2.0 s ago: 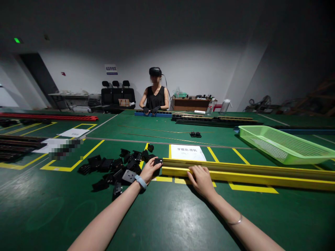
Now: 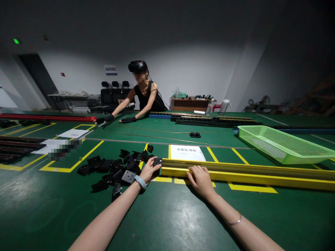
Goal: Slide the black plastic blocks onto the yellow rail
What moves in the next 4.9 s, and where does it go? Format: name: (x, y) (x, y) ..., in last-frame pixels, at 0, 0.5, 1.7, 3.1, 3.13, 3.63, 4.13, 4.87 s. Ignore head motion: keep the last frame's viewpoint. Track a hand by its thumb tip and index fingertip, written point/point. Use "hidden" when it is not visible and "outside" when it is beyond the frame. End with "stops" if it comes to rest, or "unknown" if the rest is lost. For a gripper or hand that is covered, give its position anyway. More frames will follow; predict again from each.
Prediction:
black plastic socket block: (158, 162) (158, 162) (158, 162) (164, 163) stops
left hand: (160, 165)/(158, 158) (161, 165)/(158, 157) (161, 166)/(158, 157) (162, 166)/(158, 157) (162, 166)/(158, 157) (162, 167)/(159, 160) (161, 167)/(157, 164) unknown

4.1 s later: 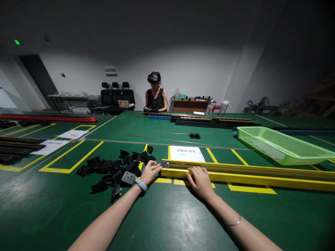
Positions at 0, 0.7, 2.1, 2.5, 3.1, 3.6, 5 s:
long yellow rail: (232, 174) (233, 174) (246, 173) (248, 174) (251, 174) (248, 171) (248, 174)
black plastic socket block: (165, 165) (165, 165) (165, 165) (165, 165) (165, 165) (179, 163) (181, 163)
right hand: (189, 173)/(188, 172) (189, 173)/(188, 172) (199, 172)/(201, 174) (201, 172)/(201, 174) (187, 173)/(185, 168) (175, 176)/(171, 165) (176, 174)/(175, 167)

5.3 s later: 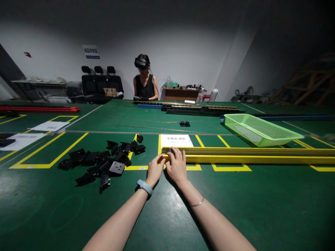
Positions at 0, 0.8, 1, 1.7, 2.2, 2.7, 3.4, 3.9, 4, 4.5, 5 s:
black plastic socket block: (173, 150) (179, 151) (180, 150) (184, 150) (186, 150) (186, 151) (188, 150) stops
black plastic socket block: (139, 149) (139, 149) (139, 149) (139, 149) (141, 149) (141, 150) (145, 150) (148, 153) (149, 153) (151, 154) (157, 152)
left hand: (164, 159)/(166, 155) (164, 158)/(165, 156) (163, 158)/(165, 156) (162, 158)/(165, 155) (147, 153)/(147, 145) (148, 154)/(146, 146) (146, 154)/(144, 147) (151, 156)/(148, 146) (150, 156)/(149, 146) (156, 156)/(153, 147) (158, 153)/(156, 147)
right hand: (169, 161)/(168, 154) (176, 160)/(175, 153) (178, 159)/(176, 153) (183, 158)/(180, 154) (184, 155)/(182, 154) (183, 153)/(183, 153) (186, 153)/(185, 153) (183, 153)/(182, 153) (182, 154)/(181, 153) (177, 157)/(175, 156) (176, 157)/(174, 157)

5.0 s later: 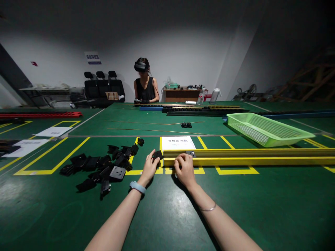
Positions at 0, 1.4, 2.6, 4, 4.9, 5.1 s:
black plastic socket block: (158, 155) (159, 155) (163, 154) (174, 155) (181, 155) (183, 154)
left hand: (158, 157)/(156, 150) (159, 159)/(156, 151) (160, 159)/(160, 153) (167, 166)/(168, 159) (166, 165)/(167, 158) (162, 161)/(163, 154)
right hand: (177, 161)/(175, 161) (177, 161)/(175, 161) (176, 164)/(174, 164) (170, 168)/(167, 157) (176, 162)/(175, 156) (174, 165)/(171, 160)

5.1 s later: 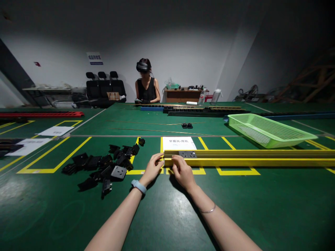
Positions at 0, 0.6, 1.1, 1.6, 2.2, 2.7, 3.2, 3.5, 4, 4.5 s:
black plastic socket block: (136, 149) (137, 151) (143, 153) (152, 156) (150, 155) (153, 157) (153, 158) (153, 158) (158, 154) (160, 155)
left hand: (163, 161)/(164, 154) (146, 156)/(143, 148) (148, 157)/(144, 147) (153, 158)/(147, 147) (151, 156)/(145, 145) (151, 154)/(152, 149) (151, 155)/(153, 151) (152, 154)/(151, 149) (156, 154)/(154, 147) (158, 155)/(156, 149)

